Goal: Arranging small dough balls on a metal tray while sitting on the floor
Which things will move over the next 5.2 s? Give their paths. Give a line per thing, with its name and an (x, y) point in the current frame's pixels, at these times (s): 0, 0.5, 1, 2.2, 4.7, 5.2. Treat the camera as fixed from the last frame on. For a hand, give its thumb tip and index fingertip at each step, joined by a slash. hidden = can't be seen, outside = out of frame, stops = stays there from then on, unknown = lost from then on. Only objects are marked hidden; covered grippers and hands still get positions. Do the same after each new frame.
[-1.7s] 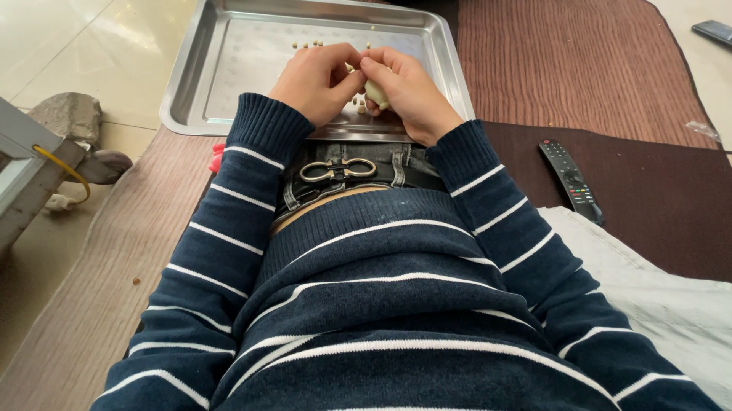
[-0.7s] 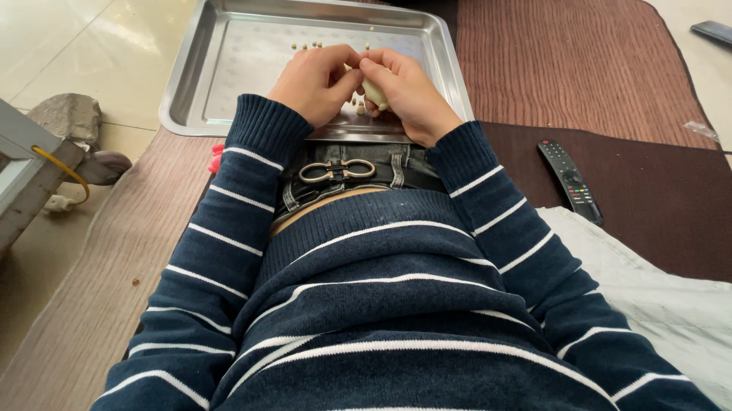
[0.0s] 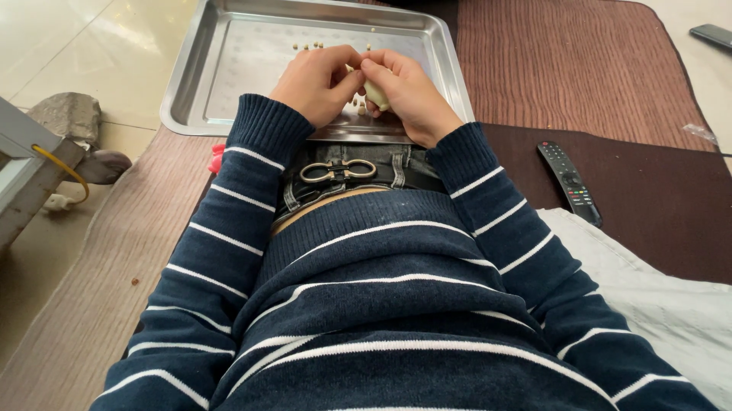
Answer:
lump of pale dough: (375, 94) (374, 93) (373, 93) (372, 83) stops
left hand: (357, 76)/(361, 79) (355, 67)/(349, 74) (357, 51)/(334, 76) (365, 77)/(355, 84) (361, 70)/(353, 66) (363, 70)/(354, 67)
right hand: (366, 64)/(353, 65) (365, 62)/(353, 65) (365, 64)/(353, 65) (376, 38)/(384, 8) unknown

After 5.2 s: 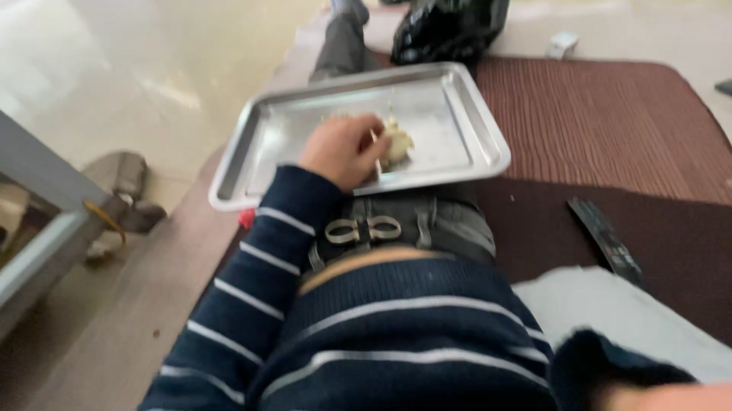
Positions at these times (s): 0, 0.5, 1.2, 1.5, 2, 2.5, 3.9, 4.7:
lump of pale dough: (395, 145) (392, 145) (388, 136) (395, 138) (406, 143) (403, 146) (414, 166) (420, 163)
left hand: (385, 139)/(377, 135) (382, 138)/(374, 134) (376, 128)/(374, 129) (382, 132)/(381, 133) (388, 139)/(387, 137) (379, 128)/(375, 130) (388, 135)/(386, 138) (382, 117)/(362, 141)

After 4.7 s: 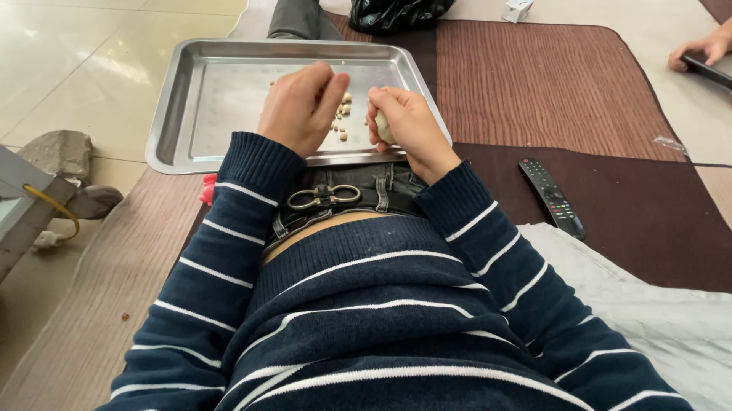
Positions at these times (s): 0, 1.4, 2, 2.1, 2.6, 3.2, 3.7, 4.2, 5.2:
lump of pale dough: (384, 127) (383, 126) (368, 136) (369, 133) (381, 131) (373, 135) (364, 135) (366, 126) (335, 125)
left hand: (344, 79)/(324, 104) (351, 103)/(349, 103) (360, 117)/(354, 117) (357, 116)/(352, 116) (319, 87)/(302, 107) (324, 103)/(308, 119) (329, 118)/(319, 122) (337, 107)/(331, 106) (319, 107)/(318, 103)
right hand: (374, 90)/(375, 118) (378, 81)/(363, 99) (360, 97)/(349, 98) (361, 104)/(349, 100) (370, 103)/(360, 108) (351, 103)/(348, 115) (342, 98)/(340, 109) (359, 82)/(352, 101) (324, 86)/(320, 81)

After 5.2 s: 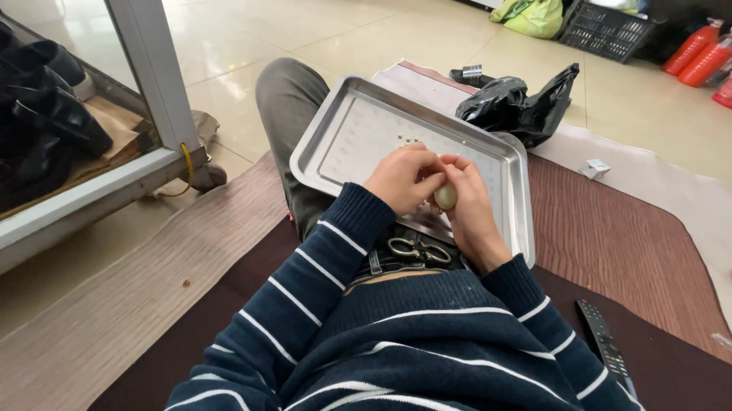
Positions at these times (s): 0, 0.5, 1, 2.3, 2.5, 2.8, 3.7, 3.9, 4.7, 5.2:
lump of pale dough: (445, 195) (448, 201) (453, 206) (456, 208) (454, 206) (460, 209) (448, 194) (494, 192) (451, 210) (454, 210)
left hand: (441, 177)/(439, 173) (421, 150)/(415, 156) (438, 173)/(437, 171) (440, 160)/(421, 177) (435, 162)/(426, 169) (433, 155)/(421, 171) (425, 153)/(423, 153) (414, 137)/(412, 143) (441, 174)/(438, 172) (440, 173)/(444, 169)
right hand: (453, 163)/(446, 158) (446, 174)/(436, 176) (453, 166)/(440, 182) (459, 165)/(451, 194) (456, 165)/(450, 181) (471, 164)/(458, 188) (463, 167)/(447, 167) (523, 164)/(497, 165) (451, 168)/(434, 180) (448, 174)/(440, 179)

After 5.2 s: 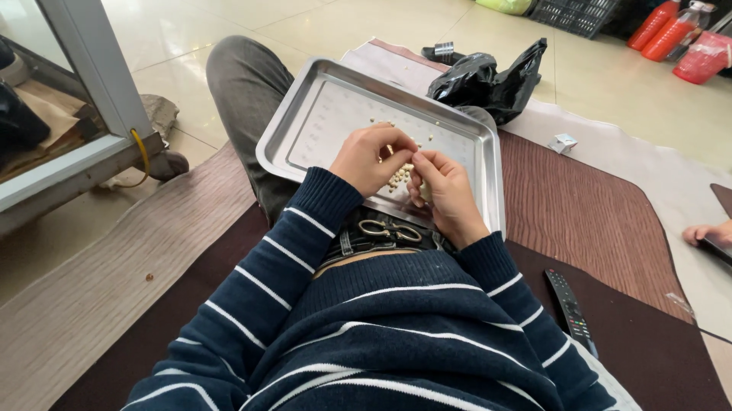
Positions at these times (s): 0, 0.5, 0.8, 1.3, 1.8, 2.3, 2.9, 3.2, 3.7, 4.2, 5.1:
lump of pale dough: (426, 191) (433, 186) (432, 186) (430, 187) (425, 191) (434, 185) (438, 185) (441, 185) (433, 183) (426, 181) (421, 184)
left hand: (410, 153)/(414, 149) (395, 124)/(390, 136) (401, 137)/(395, 142) (402, 142)/(403, 116) (407, 153)/(408, 152) (403, 126)/(390, 141) (408, 135)/(393, 151) (402, 126)/(397, 142) (405, 126)/(394, 145) (421, 160)/(417, 149) (407, 132)/(393, 151)
right hand: (417, 153)/(411, 159) (437, 147)/(428, 167) (433, 146)/(427, 157) (427, 149)/(420, 157) (416, 154)/(411, 163) (445, 142)/(435, 161) (457, 140)/(441, 175) (464, 141)/(448, 149) (469, 141)/(445, 160) (450, 138)/(445, 131) (429, 147)/(406, 163)

